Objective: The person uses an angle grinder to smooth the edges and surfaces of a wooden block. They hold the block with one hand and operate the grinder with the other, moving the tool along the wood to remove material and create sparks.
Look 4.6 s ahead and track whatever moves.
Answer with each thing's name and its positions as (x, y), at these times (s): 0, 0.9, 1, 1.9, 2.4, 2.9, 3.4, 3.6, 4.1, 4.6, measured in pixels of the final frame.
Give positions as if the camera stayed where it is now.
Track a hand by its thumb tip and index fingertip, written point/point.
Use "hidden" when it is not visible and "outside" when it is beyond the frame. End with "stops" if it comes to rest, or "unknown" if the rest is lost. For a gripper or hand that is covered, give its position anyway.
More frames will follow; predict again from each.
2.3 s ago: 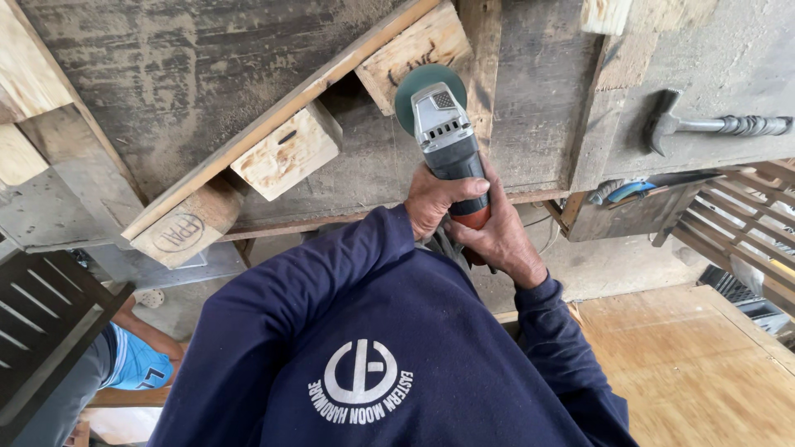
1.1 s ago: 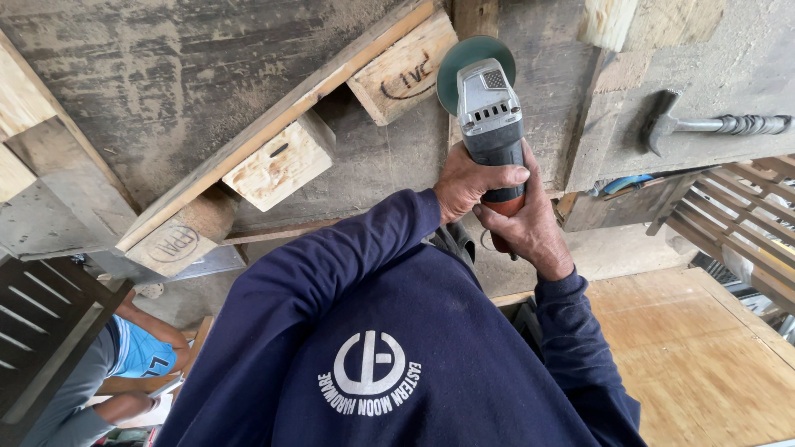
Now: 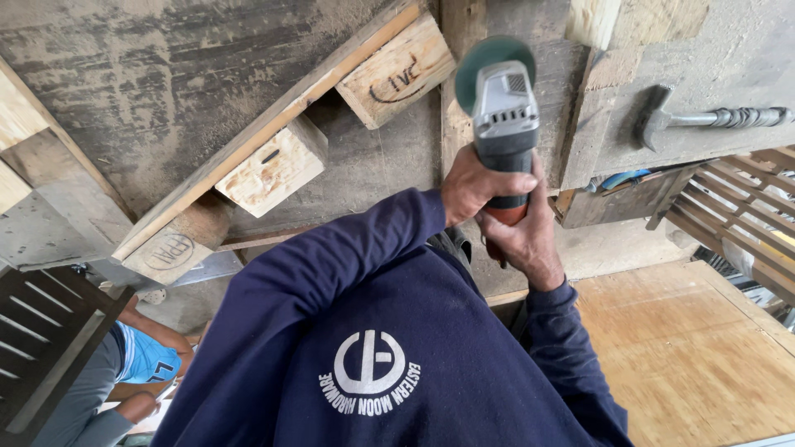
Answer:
angle grinder with green disc: (504, 129) (438, 158) (442, 156) (480, 136) (430, 155) (413, 168) (413, 145) (417, 163) (425, 145) (443, 145)
left hand: (527, 181)/(527, 159) (468, 206)/(468, 181) (472, 204)/(472, 178) (505, 187)/(508, 165) (462, 205)/(463, 180) (445, 210)/(447, 191) (446, 194)/(449, 179) (451, 196)/(453, 179) (461, 196)/(459, 179) (479, 187)/(479, 174)
right hand: (480, 211)/(531, 146) (438, 237)/(474, 167) (442, 235)/(477, 166) (466, 216)/(512, 150) (434, 239)/(471, 167) (416, 253)/(451, 174) (421, 243)/(454, 166) (424, 246)/(457, 168) (432, 244)/(465, 166) (443, 234)/(478, 159)

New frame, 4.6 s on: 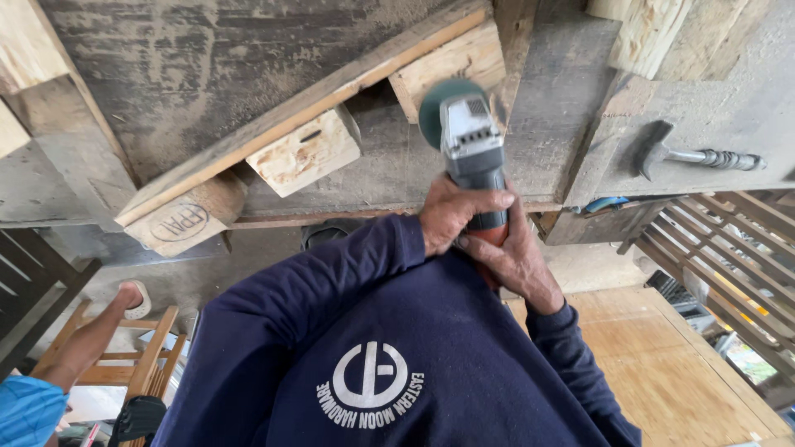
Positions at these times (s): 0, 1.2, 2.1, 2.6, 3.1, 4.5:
angle grinder with green disc: (472, 153) (475, 162) (395, 177) (394, 179) (400, 180) (413, 200)
left hand: (505, 198)/(503, 185) (506, 209)/(503, 190) (423, 211)/(426, 194) (417, 215)/(423, 200) (424, 220)/(429, 202) (441, 233)/(442, 208)
right hand: (462, 240)/(501, 171) (461, 247)/(499, 181) (400, 252)/(435, 194) (393, 255)/(429, 200) (397, 256)/(438, 203) (417, 269)/(454, 211)

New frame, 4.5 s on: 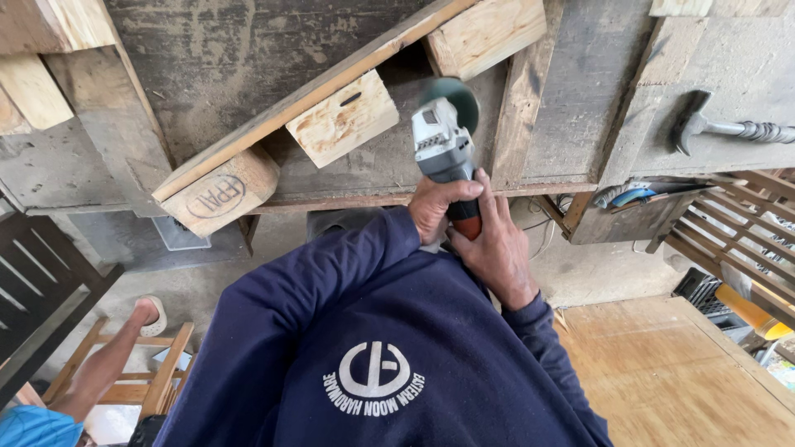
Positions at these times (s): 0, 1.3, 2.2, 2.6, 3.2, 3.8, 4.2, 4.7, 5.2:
angle grinder with green disc: (447, 154) (464, 187) (318, 207) (303, 183) (296, 171) stops
left hand: (477, 183)/(476, 163) (471, 247)/(486, 210) (353, 225)/(355, 213) (338, 203)/(342, 194) (333, 192)/(338, 187) (328, 193)/(334, 184) (335, 197)/(342, 188) (335, 190)/(340, 184) (335, 191)/(342, 184)
right hand: (450, 228)/(489, 163) (433, 270)/(484, 201) (354, 268)/(347, 201) (339, 248)/(337, 187) (331, 238)/(332, 189) (328, 240)/(328, 184) (327, 244)/(332, 188) (333, 236)/(333, 186) (330, 237)/(329, 187)

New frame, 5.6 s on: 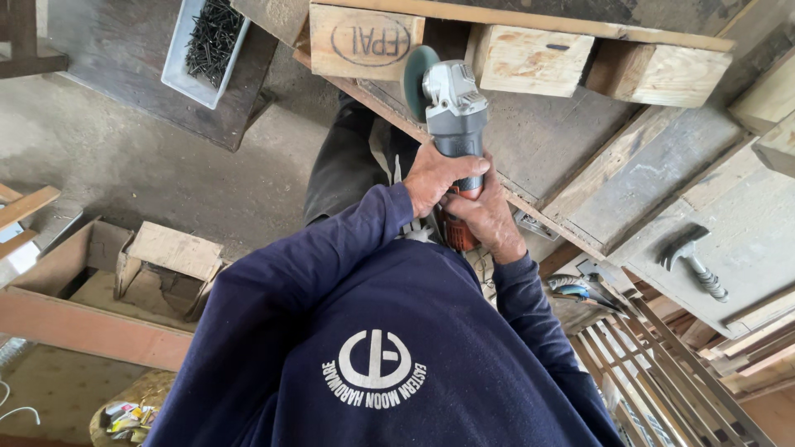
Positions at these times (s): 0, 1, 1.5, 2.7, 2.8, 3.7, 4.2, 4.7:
angle grinder with green disc: (456, 122) (456, 134) (458, 118) (456, 132) (461, 133) (385, 123) (341, 115) (380, 137)
left hand: (482, 164)/(481, 157) (478, 177)/(476, 165) (483, 162)/(481, 149) (487, 172)/(485, 158) (487, 174)/(486, 160) (413, 166)/(418, 153) (369, 153)/(382, 144) (404, 178)/(411, 166)
right hand: (445, 200)/(468, 145) (444, 210)/(467, 155) (450, 198)/(478, 138) (454, 207)/(481, 146) (453, 207)/(481, 145) (369, 207)/(427, 142) (337, 203)/(389, 131) (357, 220)/(422, 156)

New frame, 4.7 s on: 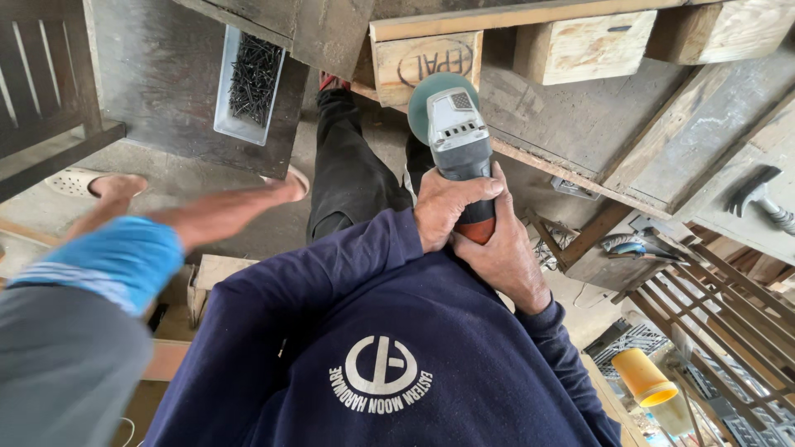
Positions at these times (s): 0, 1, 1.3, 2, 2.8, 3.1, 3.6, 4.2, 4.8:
angle grinder with green disc: (458, 149) (477, 123) (477, 121) (481, 122) (479, 139) (476, 140) (488, 112) (463, 107) (484, 109)
left hand: (492, 184)/(493, 171) (511, 171)/(509, 160) (512, 170)/(510, 157) (515, 171)/(513, 158) (518, 166)/(516, 155) (519, 167)/(517, 155) (524, 146)/(524, 136) (504, 138)/(505, 126) (525, 142)/(524, 130)
right hand: (451, 232)/(501, 159) (462, 216)/(518, 151) (464, 217)/(521, 148) (468, 218)/(522, 150) (468, 217)/(519, 147) (470, 218)/(518, 149) (481, 203)/(530, 127) (471, 196)/(513, 114) (488, 198)/(531, 120)

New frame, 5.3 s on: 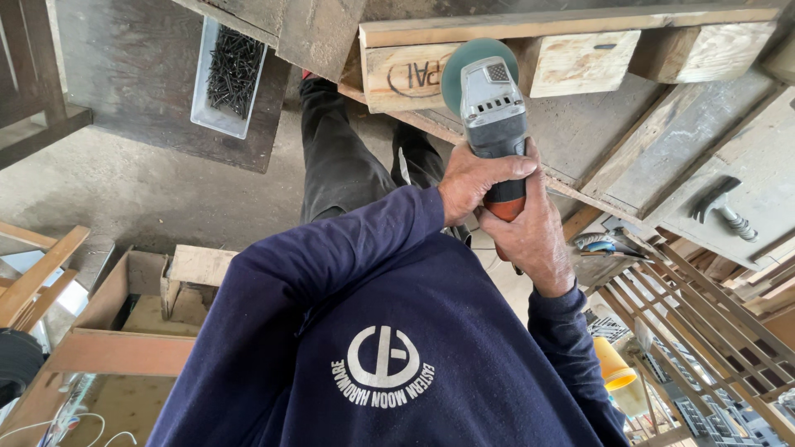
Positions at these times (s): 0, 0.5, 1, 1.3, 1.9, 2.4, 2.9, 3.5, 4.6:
angle grinder with green disc: (493, 124) (445, 132) (464, 133) (470, 134) (488, 135) (439, 150) (464, 152) (478, 151) (453, 152)
left hand: (527, 165)/(525, 148) (486, 169)/(487, 153) (501, 172)/(501, 157) (506, 175)/(506, 159) (522, 177)/(521, 160) (479, 190)/(482, 173) (496, 193)/(498, 177) (511, 193)/(511, 177) (487, 192)/(488, 174)
right hand: (481, 210)/(534, 139) (449, 219)/(494, 142) (461, 217)/(509, 145) (464, 217)/(514, 148) (477, 218)/(530, 150) (445, 236)/(490, 163) (453, 231)/(507, 167) (466, 229)/(520, 169) (451, 233)/(496, 164)

